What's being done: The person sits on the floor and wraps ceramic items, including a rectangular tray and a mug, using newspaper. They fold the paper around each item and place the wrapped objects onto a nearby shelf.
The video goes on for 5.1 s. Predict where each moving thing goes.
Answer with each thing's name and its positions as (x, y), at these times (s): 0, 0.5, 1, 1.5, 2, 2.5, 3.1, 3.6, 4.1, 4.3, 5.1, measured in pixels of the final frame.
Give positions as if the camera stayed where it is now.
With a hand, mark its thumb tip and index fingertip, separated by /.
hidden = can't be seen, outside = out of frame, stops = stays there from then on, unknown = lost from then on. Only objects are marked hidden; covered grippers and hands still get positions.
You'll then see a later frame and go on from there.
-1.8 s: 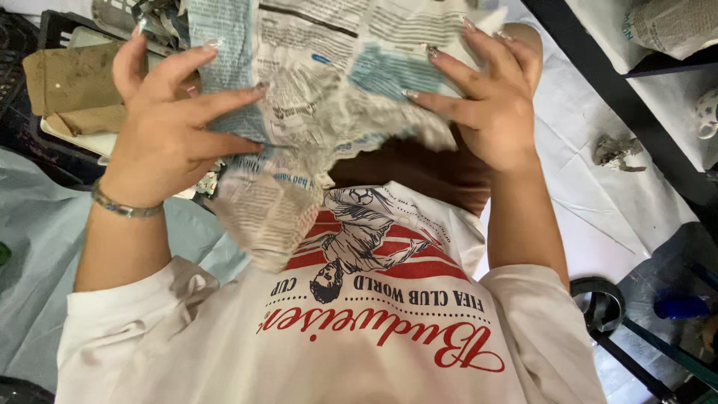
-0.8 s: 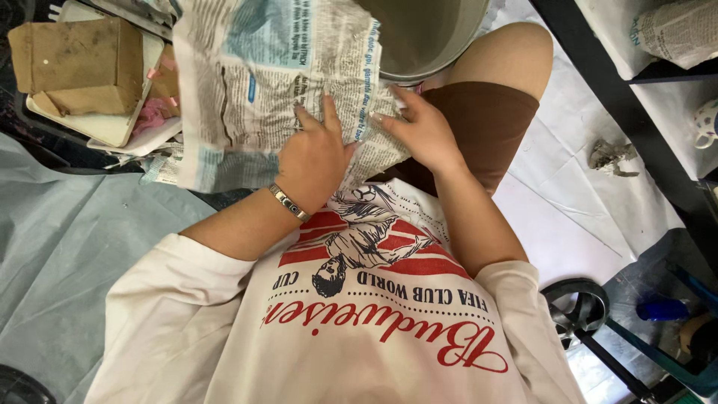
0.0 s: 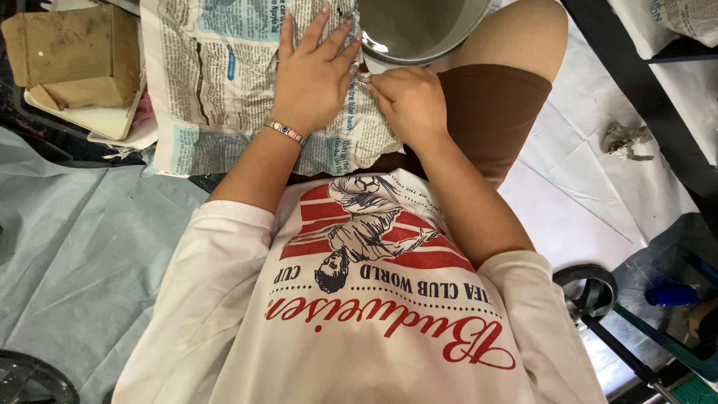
large newspaper sheet with blue print: (260, 84) (258, 85) (247, 85) (252, 88) (251, 87) (251, 92) (251, 85) (246, 58) (252, 45) (252, 45) (326, 75)
torn newspaper scrap: hidden hidden (383, 119) (398, 145) (386, 161) (374, 175) (408, 80) (326, 84) outside (129, 14) (129, 14)
left hand: (353, 66)/(355, 41) (349, 66)/(351, 37) (345, 61)/(347, 35) (348, 64)/(349, 36) (343, 65)/(347, 35) (342, 65)/(346, 37) (356, 77)/(353, 37) (303, 63)/(296, 47) outside outside (355, 129)/(367, 66)
right hand: (368, 86)/(372, 82) (374, 104)/(378, 100) (401, 113)/(404, 108) (396, 146)/(406, 132) (350, 100)/(351, 127) (357, 159)/(360, 156) (439, 91)/(439, 91) (328, 77)/(318, 67) (301, 154)/(286, 108) (304, 153)/(287, 112) (398, 145)/(380, 136)

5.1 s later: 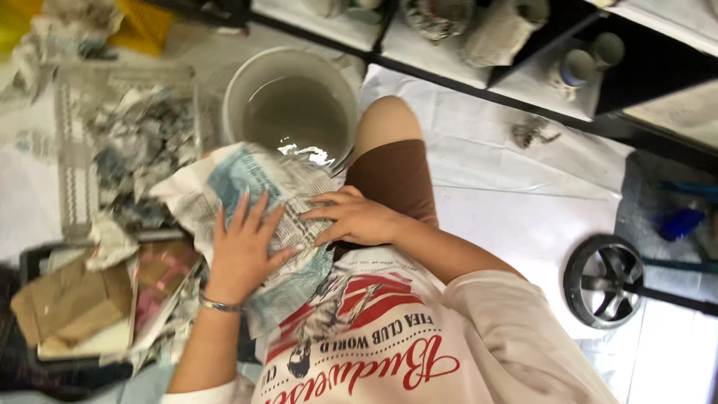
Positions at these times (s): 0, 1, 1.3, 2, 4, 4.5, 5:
large newspaper sheet with blue print: (256, 224) (224, 219) (235, 231) (258, 209) (275, 232) (268, 221) (267, 214)
round white ceramic plate: hidden outside outside (515, 53) hidden hidden hidden
left hand: (295, 250)/(281, 205) (284, 257)/(267, 221) (289, 257)/(272, 220) (290, 236)/(282, 205) (298, 249)/(272, 215) (295, 245)/(271, 211) (290, 242)/(268, 209)
right hand: (335, 242)/(318, 243) outside outside (536, 37)/(536, 33) (658, 49)/(672, 36) (353, 67)/(350, 33) (363, 33)/(372, 7)

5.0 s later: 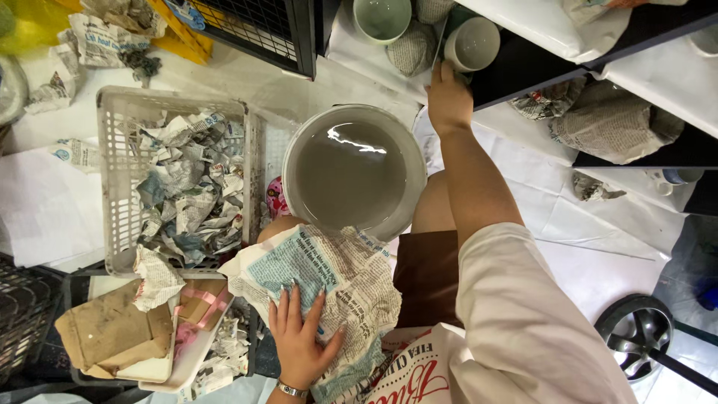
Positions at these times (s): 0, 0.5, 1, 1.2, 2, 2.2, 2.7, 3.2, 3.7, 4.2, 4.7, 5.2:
green rectangular divided ceramic tray: (449, 65) (446, 64) (443, 57) (440, 59) (445, 54) (451, 54) (447, 56) (446, 70) (444, 96) (369, 199) (318, 314) (323, 312)
off-white ceramic mug: (472, 45) (472, 45) (467, 33) (462, 35) (467, 29) (466, 27) (462, 26) (454, 36) (454, 36) hidden hidden hidden
left hand: (341, 327)/(321, 293) (339, 325)/(319, 292) (341, 322)/(320, 291) (342, 322)/(321, 290) (342, 325)/(321, 295) (342, 324)/(322, 295) (343, 323)/(323, 294) (344, 324)/(323, 294) (345, 322)/(324, 293) (342, 311)/(299, 279) (344, 345)/(308, 318) (336, 326)/(311, 309)
right hand: (425, 87)/(439, 61) (426, 79)/(437, 71) (427, 80)/(437, 73) (426, 84)/(438, 75) (445, 61)/(451, 58) (455, 50)/(458, 45) (436, 64)/(464, 38) (444, 67)/(459, 41) (437, 86)/(450, 62) (403, 234)/(400, 224) (346, 339)/(336, 341) (394, 283)/(399, 255)

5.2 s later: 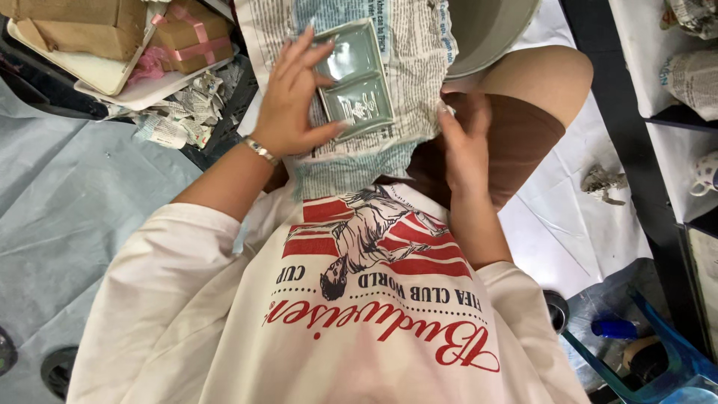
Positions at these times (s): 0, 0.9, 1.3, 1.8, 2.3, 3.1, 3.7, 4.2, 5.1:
large newspaper sheet with blue print: (353, 84) (352, 92) (349, 94) (347, 93) (334, 88) (326, 90) (336, 79) (347, 95) (355, 105)
green rectangular divided ceramic tray: (352, 80) (347, 79) (345, 87) (349, 88) (341, 97) (334, 91) (342, 93) hidden hidden
left hand: (343, 122)/(331, 80) (343, 98)/(326, 32) (339, 101)/(317, 27) (344, 97)/(312, 36) (340, 92)/(330, 54) (293, 85)/(288, 96) (308, 77)/(324, 81) (326, 94)/(341, 93) (359, 136)/(371, 98)
right hand: (435, 116)/(456, 93) (404, 133)/(400, 114) (416, 82)/(415, 58) (370, 74)/(394, 37) (337, 70)/(360, 9) (313, 104)/(312, 35) (342, 88)/(330, 45) (341, 141)/(346, 96) (379, 184)/(379, 175)

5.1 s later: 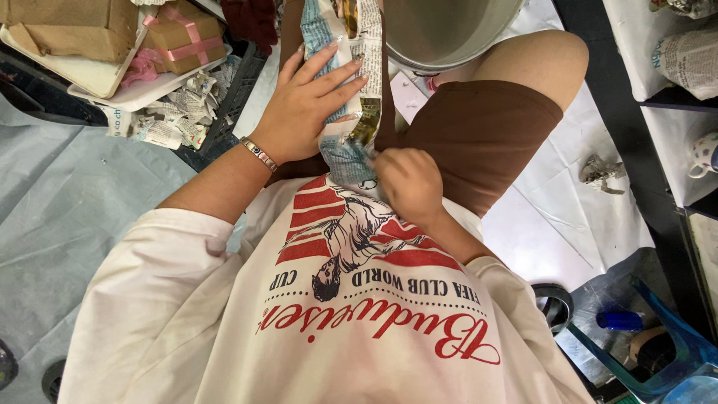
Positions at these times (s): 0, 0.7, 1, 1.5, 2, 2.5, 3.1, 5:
large newspaper sheet with blue print: (348, 90) (340, 75) (324, 61) (338, 55) (341, 52) (352, 62) (329, 54) (320, 91)
green rectangular divided ceramic tray: hidden hidden (333, 74) (348, 68) (362, 70) (350, 67) (339, 64) (329, 88)
left hand: (352, 123)/(364, 82) (349, 111)/(323, 40) (304, 56)/(249, 6) (319, 73)/outside (312, 78)/(290, 10) (341, 90)/(328, 14) (415, 119)/(434, 90) (343, 16)/outside
right hand: (375, 173)/(374, 164) (363, 130)/(351, 89) (356, 95)/(353, 46) (336, 103)/(362, 25) (340, 84)/(385, 17) (360, 78)/(360, 42) (351, 108)/(349, 73) (342, 107)/(351, 40)

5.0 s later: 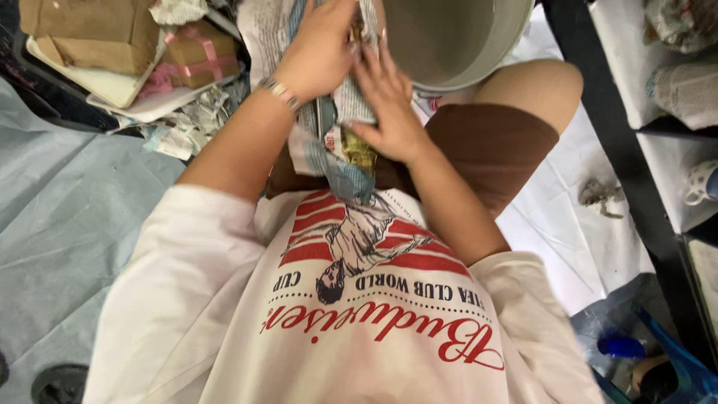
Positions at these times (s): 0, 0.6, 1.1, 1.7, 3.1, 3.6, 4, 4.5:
large newspaper sheet with blue print: (325, 101) (328, 87) (350, 86) (349, 74) (358, 51) (354, 59) (358, 53) (362, 56)
left hand: (349, 32)/(358, 1) (300, 85)/(289, 98) (356, 108)/(360, 98) (380, 130)/(379, 82) (381, 133)/(388, 91) (384, 134)/(390, 90) (383, 138)/(391, 92) (379, 154)/(391, 91)
right hand: (347, 117)/(357, 54) (344, 119)/(338, 69) (366, 107)/(354, 84) (374, 62)/(383, 19) outside outside unknown

